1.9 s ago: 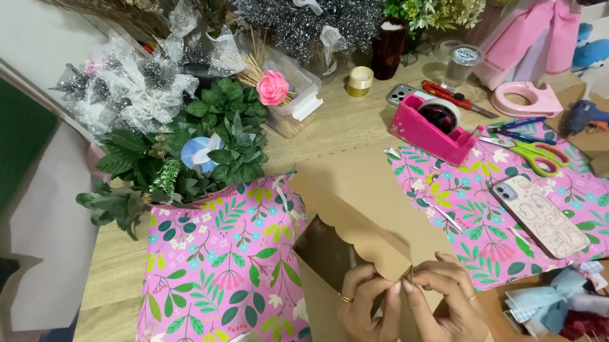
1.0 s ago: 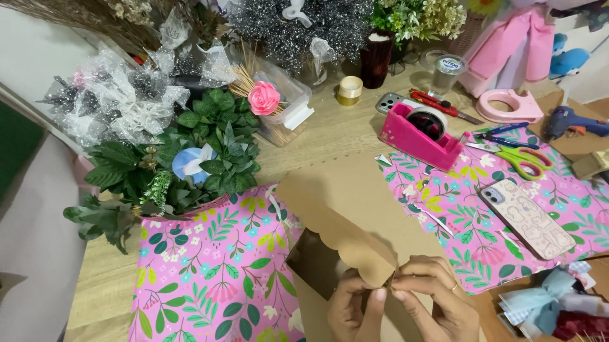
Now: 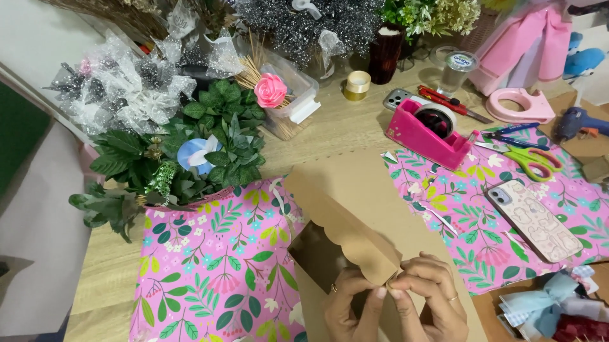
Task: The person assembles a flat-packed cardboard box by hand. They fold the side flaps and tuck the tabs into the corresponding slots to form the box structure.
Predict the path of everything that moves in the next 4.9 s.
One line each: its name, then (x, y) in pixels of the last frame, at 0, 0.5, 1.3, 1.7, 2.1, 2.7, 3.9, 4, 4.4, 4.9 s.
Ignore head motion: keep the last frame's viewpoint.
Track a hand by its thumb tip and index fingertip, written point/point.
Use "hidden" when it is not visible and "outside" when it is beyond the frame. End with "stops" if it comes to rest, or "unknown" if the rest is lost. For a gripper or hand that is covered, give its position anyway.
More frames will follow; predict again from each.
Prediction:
brown cardboard box with scalloped lid: (341, 245) (344, 242) (342, 233) (395, 269) (389, 274) (398, 241) (381, 245) (380, 243) (381, 238) (392, 240)
left hand: (383, 287)/(384, 287) (390, 288)/(384, 291) (351, 281)/(357, 278) (280, 294)/(289, 275) (360, 275)/(351, 239) (402, 262)/(416, 245) (377, 267)/(377, 264) (376, 271)/(377, 266) (381, 271)/(383, 267) (381, 269)/(384, 265)
right hand: (394, 287)/(392, 284) (392, 287)/(393, 283) (360, 282)/(376, 241) (436, 242)/(435, 253) (408, 230)/(403, 225) (441, 277)/(438, 257) (390, 263)/(390, 268) (390, 263)/(393, 275) (403, 266)/(410, 261) (396, 263)/(404, 262)

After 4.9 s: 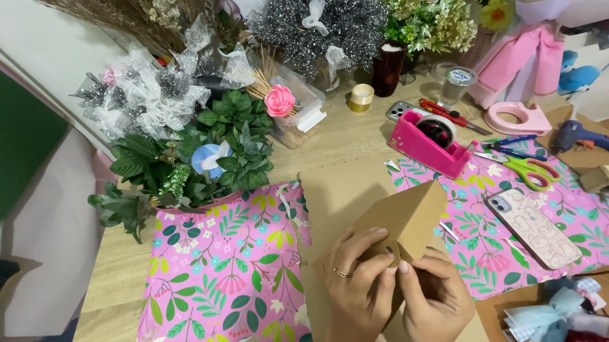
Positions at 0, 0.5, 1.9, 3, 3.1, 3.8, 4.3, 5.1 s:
brown cardboard box with scalloped lid: (398, 237) (399, 238) (394, 236) (394, 240) (394, 241) (399, 245) (396, 249) (401, 253)
left hand: (387, 263)/(391, 259) (387, 265)/(388, 261) (374, 268)/(377, 262) (372, 266)/(380, 261) (373, 266)/(381, 261) (370, 266)/(373, 261) (358, 268)/(361, 266) (373, 274)/(379, 273)
right hand: (401, 261)/(409, 260) (396, 265)/(404, 265) (388, 264)/(394, 266) (390, 266)/(399, 265) (393, 268)/(402, 265) (394, 272)/(399, 270) (385, 274)/(390, 267) (395, 274)/(398, 271)

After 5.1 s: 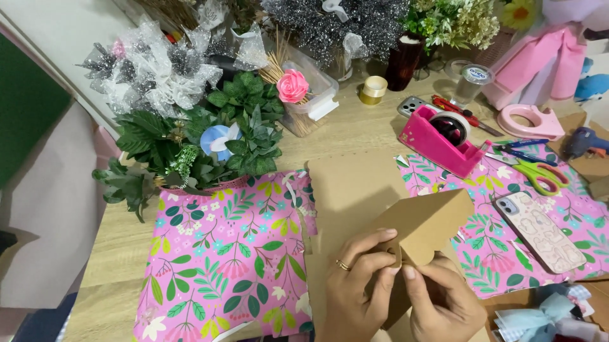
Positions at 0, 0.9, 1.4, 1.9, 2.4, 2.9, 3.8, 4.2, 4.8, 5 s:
brown cardboard box with scalloped lid: (416, 245) (419, 241) (416, 248) (412, 260) (422, 268) (402, 271) (442, 290) (460, 305) (396, 256) (393, 258)
left hand: (388, 264)/(394, 263) (386, 258)/(390, 257) (377, 258)/(378, 256) (380, 273)/(377, 236) (368, 269)/(363, 226) (331, 254)/(334, 219) (384, 265)/(382, 258) (427, 277)/(425, 271) (338, 223)/(336, 238) (327, 239)/(325, 254)
right hand: (406, 266)/(409, 264) (408, 266)/(407, 263) (395, 261)/(423, 280) (382, 270)/(380, 266) (380, 270)/(377, 266) (397, 263)/(399, 258) (393, 292)/(400, 256) (437, 299)/(450, 293) (490, 323)/(469, 307) (467, 276)/(505, 238)

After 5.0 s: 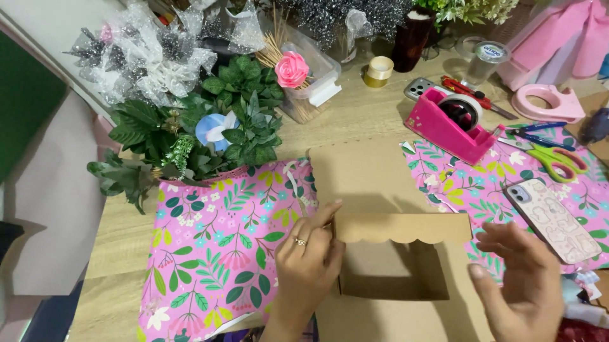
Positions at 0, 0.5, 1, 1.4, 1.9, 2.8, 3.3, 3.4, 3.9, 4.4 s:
brown cardboard box with scalloped lid: (395, 252) (398, 257) (386, 264) (384, 266) (383, 267) (382, 262) (382, 262) (381, 262) stops
left hand: (326, 231)/(324, 247) (340, 272)/(335, 261) (321, 281)/(342, 266) (319, 285)/(340, 269) (321, 283)/(339, 269) (351, 293)/(348, 265) (349, 292)/(348, 266) (350, 293)/(347, 264) (303, 242)/(310, 200) (338, 231)/(329, 199)
right hand: (473, 268)/(516, 229) (469, 267)/(458, 248) (447, 293)/(440, 274) (444, 290)/(439, 276) (450, 288)/(436, 276) (441, 292)/(431, 278) (435, 288)/(429, 280) (437, 291)/(428, 280) (473, 273)/(474, 228) (419, 242)/(426, 210)

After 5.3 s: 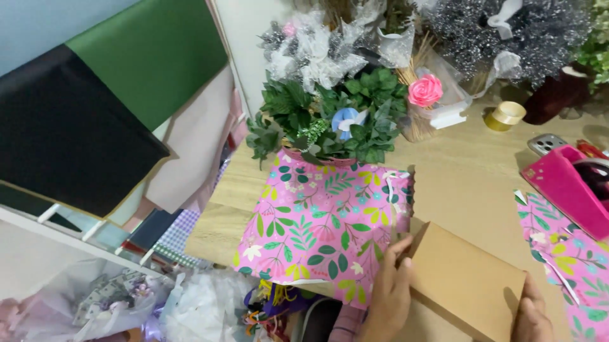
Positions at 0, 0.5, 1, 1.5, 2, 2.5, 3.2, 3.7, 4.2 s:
brown cardboard box with scalloped lid: (463, 283) (299, 214) (256, 190) (249, 170) stops
flat brown cardboard box blank: (471, 209) (471, 209) (471, 209) (471, 209) (471, 209) (471, 209) (471, 209) (471, 209) (469, 259)
left hand: (406, 260)/(410, 238) (249, 213)/(246, 192) (205, 220)/(211, 207) (220, 219)/(228, 210) (215, 231)/(214, 213) outside outside/(466, 339) outside (459, 300)/(442, 299)
right hand: (525, 301)/(522, 270) (315, 256)/(347, 176) (265, 220)/(285, 163) (257, 197)/(268, 150) (366, 267)/(347, 232) (498, 340)/(489, 304) outside outside (538, 324)/(555, 322)

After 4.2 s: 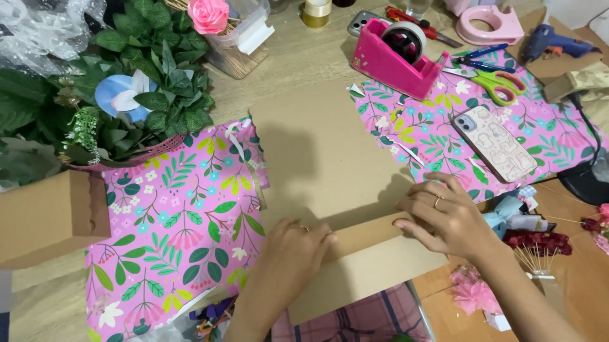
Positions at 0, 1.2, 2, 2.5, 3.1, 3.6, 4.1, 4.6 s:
flat brown cardboard box blank: (333, 185) (335, 172) (343, 205) (334, 188) (329, 169) (323, 165) (335, 151) (325, 166)
left hand: (333, 236)/(321, 243) (207, 211)/(224, 179) (302, 212)/(312, 196) (281, 222)/(305, 206) (282, 208)/(271, 207) (280, 207)/(268, 202) (280, 205)/(267, 193) (280, 204)/(269, 199)
right hand: (396, 220)/(407, 210) (244, 272)/(231, 222) (409, 286)/(396, 284) (422, 197)/(417, 199) (351, 120)/(341, 97) (337, 168)/(338, 130) (276, 183)/(281, 146) (370, 138)/(380, 105)

